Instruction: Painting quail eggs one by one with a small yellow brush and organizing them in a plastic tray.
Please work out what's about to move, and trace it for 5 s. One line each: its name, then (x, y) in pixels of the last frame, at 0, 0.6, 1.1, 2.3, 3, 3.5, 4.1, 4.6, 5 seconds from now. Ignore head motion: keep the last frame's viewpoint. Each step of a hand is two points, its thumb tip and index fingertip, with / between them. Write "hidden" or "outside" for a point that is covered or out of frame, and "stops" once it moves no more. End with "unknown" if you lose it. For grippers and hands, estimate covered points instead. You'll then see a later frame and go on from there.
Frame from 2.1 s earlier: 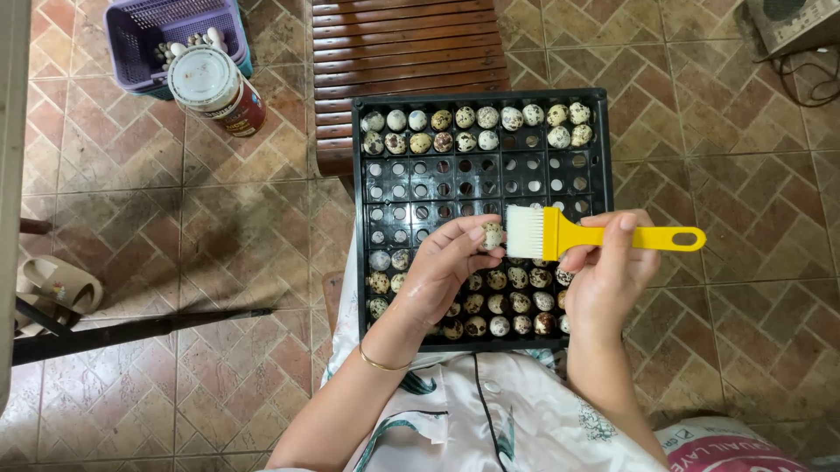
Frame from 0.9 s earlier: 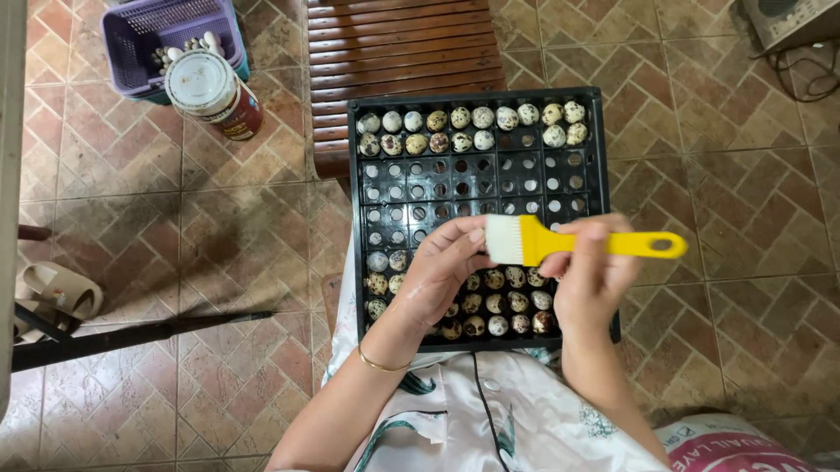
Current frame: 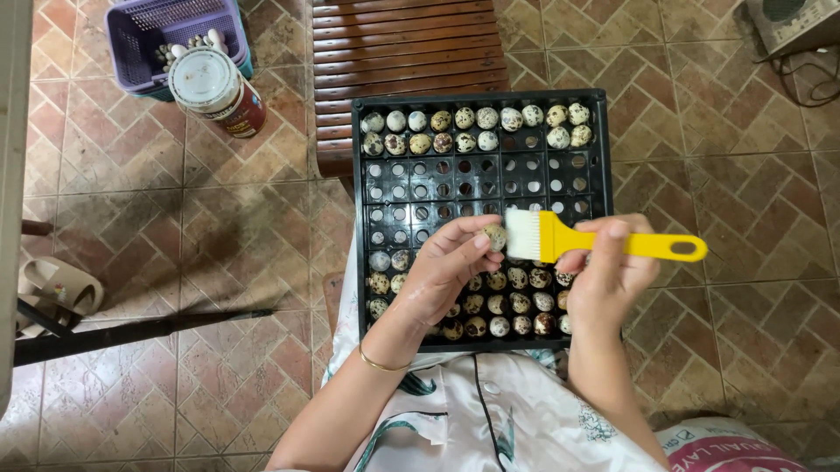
yellow brush with white bristles: (591, 241) (579, 249) (586, 239) (593, 248) (590, 244) (574, 241) (591, 243) (575, 244) (584, 249)
right hand: (623, 224)/(585, 230) (616, 229)/(576, 242) (617, 227)/(586, 231) (639, 235)/(598, 237) (634, 230)/(593, 232) (599, 224)/(568, 234) (630, 231)/(590, 231) (602, 227)/(572, 236) (622, 234)/(586, 238)

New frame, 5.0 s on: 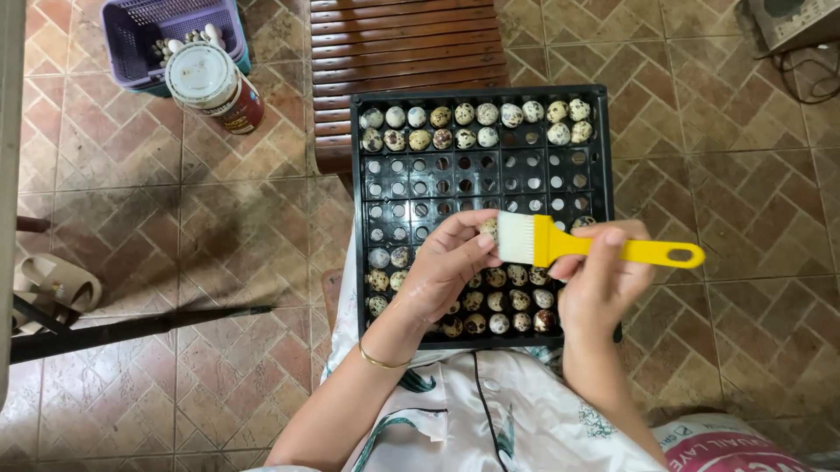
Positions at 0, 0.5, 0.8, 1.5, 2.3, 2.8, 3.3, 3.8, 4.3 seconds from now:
right hand: (625, 232)/(588, 235) (615, 223)/(580, 228) (615, 223)/(583, 226) (640, 226)/(600, 229) (609, 221)/(575, 232) (604, 224)/(570, 231) (630, 229)/(587, 231) (606, 222)/(574, 231) (611, 227)/(573, 231)

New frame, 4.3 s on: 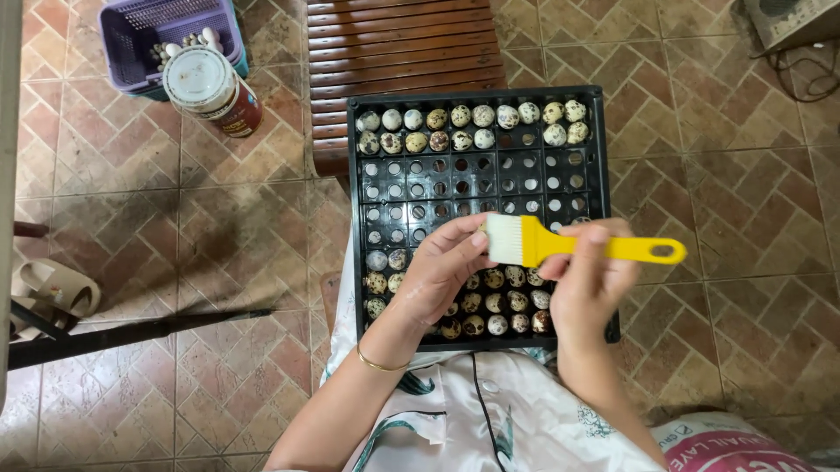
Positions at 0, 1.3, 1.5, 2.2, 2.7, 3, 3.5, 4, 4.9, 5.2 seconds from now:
yellow brush with white bristles: (572, 245) (607, 230) (624, 239) (622, 243) (616, 242) (619, 243) (623, 241) (624, 240) (592, 237) (581, 236)
pale speckled quail egg: (483, 236) (491, 229) (484, 235) (495, 185) (501, 153) (505, 136) stops
dark-speckled quail egg: hidden (513, 252) (513, 252) (513, 252) (513, 252) (513, 252) (517, 232) (521, 208) (502, 235) (498, 233)
left hand: (482, 235)/(495, 214) (481, 233)/(491, 212) (483, 241)/(486, 214) (509, 140)/(506, 129) (511, 146)/(511, 136) (521, 191)/(519, 187) (513, 252)/(507, 251) (524, 213)/(522, 198) (495, 236)/(507, 217) (486, 232)/(504, 215)
right hand: (606, 228)/(568, 232) (647, 221)/(607, 222) (662, 223)/(623, 228) (660, 228)/(620, 232) (655, 227)/(617, 230) (661, 228)/(624, 230) (660, 230)/(626, 236) (677, 227)/(628, 232) (628, 218)/(596, 225) (609, 216)/(579, 226)

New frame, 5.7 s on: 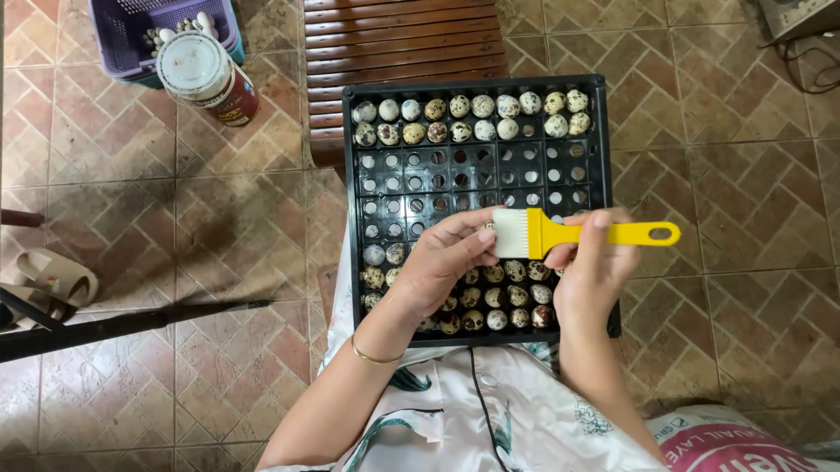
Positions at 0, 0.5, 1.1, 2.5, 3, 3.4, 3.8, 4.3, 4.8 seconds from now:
yellow brush with white bristles: (575, 235) (592, 237) (578, 235) (577, 240) (585, 231) (578, 235) (568, 236) (585, 234) (573, 235)
left hand: (489, 234)/(500, 212) (485, 234)/(496, 214) (491, 235)/(498, 213) (484, 229)/(493, 213) (474, 226)/(483, 211) (477, 225)/(487, 210) (479, 225)/(489, 210) (472, 224)/(488, 207) (484, 225)/(495, 207)
right hand: (608, 212)/(573, 225) (635, 220)/(594, 227) (614, 211)/(578, 224) (617, 225)/(575, 227) (622, 219)/(578, 220) (620, 223)/(581, 222) (604, 218)/(565, 224) (622, 216)/(586, 220) (596, 224)/(566, 227)

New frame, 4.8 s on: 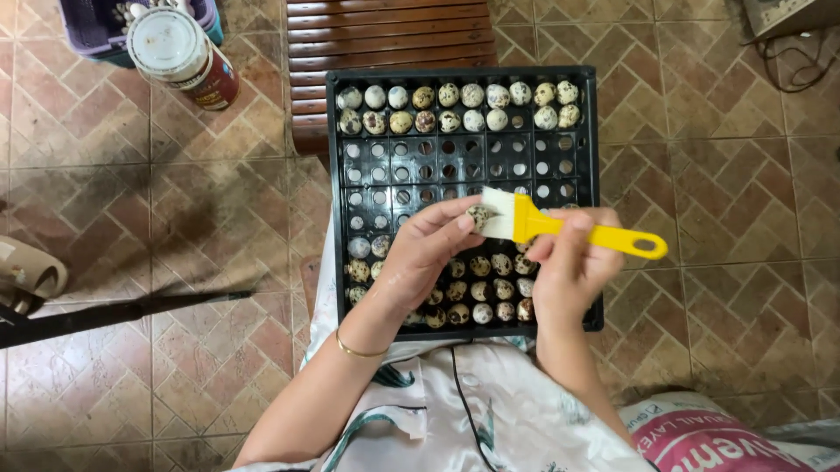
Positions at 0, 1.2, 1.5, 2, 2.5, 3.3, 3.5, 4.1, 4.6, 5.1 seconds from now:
yellow brush with white bristles: (562, 228) (558, 238) (564, 239) (576, 228) (565, 221) (581, 227) (585, 232) (562, 225) (577, 231) (561, 232)
right hand: (585, 217)/(554, 219) (592, 221)/(554, 230) (608, 226)/(565, 230) (606, 213)/(572, 220) (595, 200)/(563, 212) (621, 208)/(580, 215) (627, 215)/(587, 218) (585, 207)/(556, 216) (616, 218)/(580, 220) (593, 212)/(556, 220)

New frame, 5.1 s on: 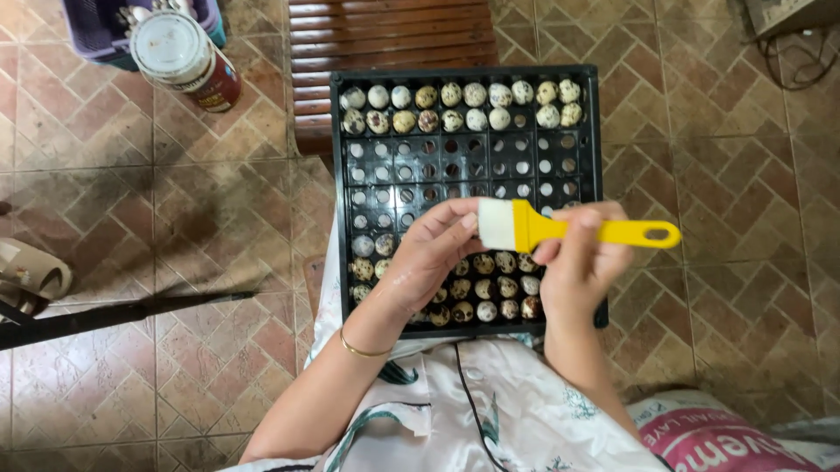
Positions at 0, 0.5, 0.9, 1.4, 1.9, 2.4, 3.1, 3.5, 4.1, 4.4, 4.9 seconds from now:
yellow brush with white bristles: (566, 229) (583, 225) (576, 226) (570, 222) (557, 226) (578, 215) (557, 226) (600, 214) (573, 222) (568, 228) (572, 213)
right hand: (598, 209)/(561, 218) (621, 211)/(583, 212) (616, 207)/(582, 216) (608, 202)/(582, 211) (585, 199)/(550, 217) (619, 192)/(579, 202) (578, 200)/(559, 212) (621, 211)/(605, 197) (603, 202)/(567, 211) (601, 203)/(566, 216) (619, 192)/(573, 199)

